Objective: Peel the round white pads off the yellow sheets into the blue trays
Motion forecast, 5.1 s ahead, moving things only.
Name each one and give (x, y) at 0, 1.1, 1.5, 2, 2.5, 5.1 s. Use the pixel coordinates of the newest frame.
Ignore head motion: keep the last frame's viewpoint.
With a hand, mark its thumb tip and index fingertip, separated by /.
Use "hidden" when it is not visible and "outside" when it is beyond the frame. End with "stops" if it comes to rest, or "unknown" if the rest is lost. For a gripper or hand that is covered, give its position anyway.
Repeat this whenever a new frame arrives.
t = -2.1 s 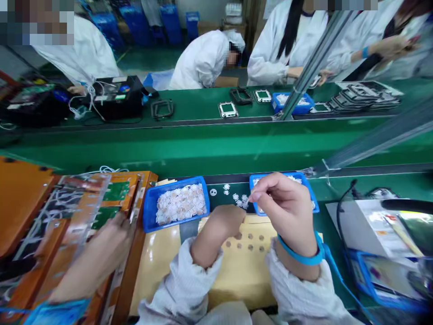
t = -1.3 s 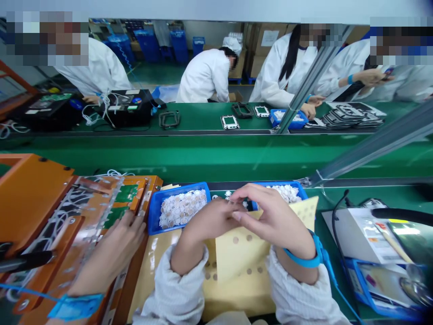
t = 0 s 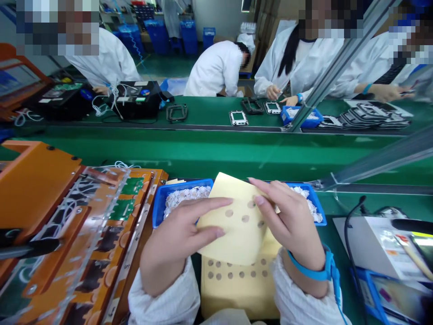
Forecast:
yellow backing sheet with round pads: (237, 219) (243, 212) (241, 215) (243, 209) (240, 213) (245, 218)
left hand: (222, 227)/(231, 201) (233, 210)/(235, 203) (237, 223)/(233, 218) (235, 217)/(227, 197) (237, 216)/(230, 206) (222, 228)/(231, 218)
right hand: (257, 195)/(246, 179) (235, 212)/(234, 195) (234, 220)/(238, 206) (236, 210)/(239, 207) (237, 210)/(239, 209) (245, 214)/(245, 222)

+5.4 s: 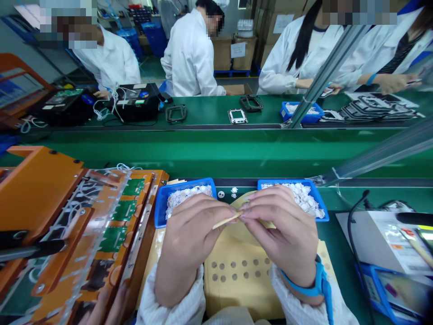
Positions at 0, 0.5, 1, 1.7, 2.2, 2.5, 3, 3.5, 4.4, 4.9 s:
yellow backing sheet with round pads: (242, 215) (242, 213) (240, 212) (236, 211) (236, 219) (235, 241) (270, 232) (262, 264) stops
left hand: (233, 214)/(240, 218) (237, 214)/(238, 215) (234, 210)/(236, 211) (231, 206)/(230, 200) (215, 198)/(217, 193) (206, 221)/(206, 213) (272, 223)/(264, 203) (262, 229)/(260, 226) (296, 229)/(293, 216) (296, 223)/(290, 216)
right hand: (242, 210)/(244, 218) (242, 207)/(243, 214) (241, 207)/(241, 211) (241, 203)/(241, 208) (251, 205)/(251, 213) (257, 207)/(259, 212) (313, 191)/(323, 198) (377, 255)/(381, 263) (351, 214)/(371, 227) (321, 207)/(332, 215)

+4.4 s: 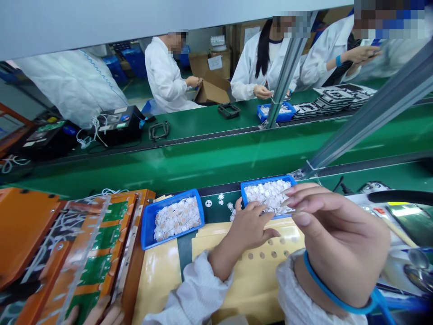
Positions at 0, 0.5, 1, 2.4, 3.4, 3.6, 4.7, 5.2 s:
left hand: (278, 226)/(276, 214) (277, 221)/(273, 213) (279, 226)/(271, 216) (277, 222)/(269, 212) (219, 207)/(215, 194) (220, 207)/(216, 194) (223, 208)/(220, 198) (224, 208)/(221, 199)
right hand: (290, 207)/(298, 216) (266, 204)/(271, 211) (259, 200)/(262, 206) (242, 198)/(247, 205) (226, 202)/(227, 205) (226, 201)/(227, 205) (221, 200)/(222, 207) (221, 199)/(222, 205)

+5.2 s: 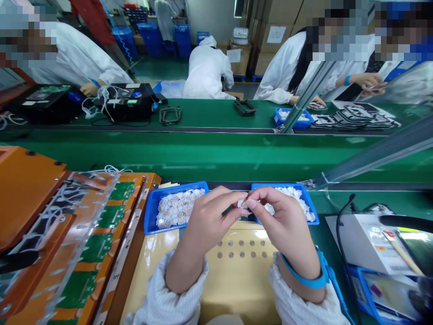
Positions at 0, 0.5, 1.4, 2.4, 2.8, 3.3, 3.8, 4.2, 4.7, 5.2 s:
small round white plastic part: (243, 204) (243, 203) (243, 203) (243, 204) (241, 204) (239, 201) (233, 199) (236, 200) (235, 204) (233, 204)
small translucent round adhesive pad: (244, 203) (244, 203) (243, 203) (243, 204) (241, 204) (239, 201) (237, 201) (236, 200) (235, 204) (233, 204)
left hand: (250, 208)/(248, 197) (251, 207)/(248, 197) (251, 207)/(249, 197) (251, 206)/(249, 198) (252, 210)/(246, 198) (246, 209)/(243, 195) (241, 198)/(236, 195) (250, 209)/(244, 194) (238, 199)/(239, 198) (250, 210)/(242, 196)
right hand: (248, 198)/(247, 205) (247, 196)/(246, 202) (246, 196)/(245, 202) (246, 196)/(245, 202) (252, 196)/(252, 200) (246, 202)/(245, 209) (242, 202)/(241, 209) (241, 203)/(241, 211) (240, 207)/(241, 216) (237, 205)/(238, 216)

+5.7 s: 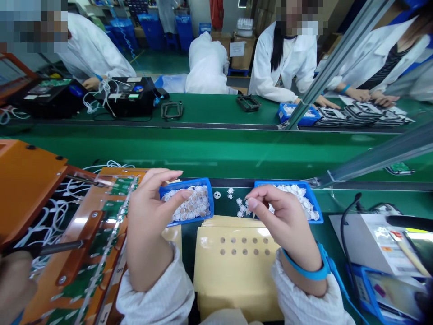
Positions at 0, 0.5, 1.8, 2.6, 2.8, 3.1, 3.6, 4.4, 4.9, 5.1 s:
yellow backing sheet with round pads: (244, 266) (244, 266) (232, 259) (238, 252) (237, 246) (238, 242) (231, 240) (216, 231) (212, 232) (209, 233)
left hand: (187, 186)/(183, 173) (244, 237)/(243, 224) (225, 233)/(231, 206) (221, 207)/(228, 202) (227, 217)/(230, 201) (228, 225)/(230, 204) (225, 222)/(218, 193) (229, 209)/(218, 182) (224, 207)/(210, 189) (222, 209)/(212, 199)
right hand: (249, 198)/(247, 204) (255, 197)/(253, 203) (248, 210)/(243, 198) (223, 244)/(224, 202) (223, 237)/(224, 206) (224, 241)/(224, 205) (232, 244)/(227, 199) (223, 243)/(231, 178) (227, 236)/(229, 188) (223, 242)/(226, 185)

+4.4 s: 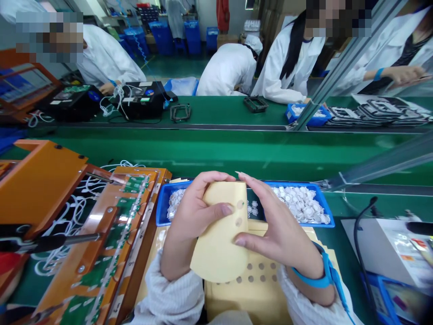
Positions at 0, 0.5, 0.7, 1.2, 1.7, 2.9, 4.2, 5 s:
yellow backing sheet with round pads: (225, 227) (221, 228) (218, 230) (238, 256) (251, 251) (247, 215) (251, 221) (250, 219)
left hand: (237, 207)/(227, 181) (232, 205)/(219, 187) (230, 207)/(221, 196) (241, 236)/(227, 223) (252, 251)/(253, 208) (238, 208)/(235, 209) (250, 226)/(247, 223) (248, 224)/(245, 221)
right hand: (231, 240)/(239, 177) (236, 233)/(237, 187) (231, 240)/(234, 184) (273, 260)/(279, 244) (271, 221)/(265, 222) (241, 213)/(243, 210) (251, 217)/(253, 214) (254, 214)/(256, 219)

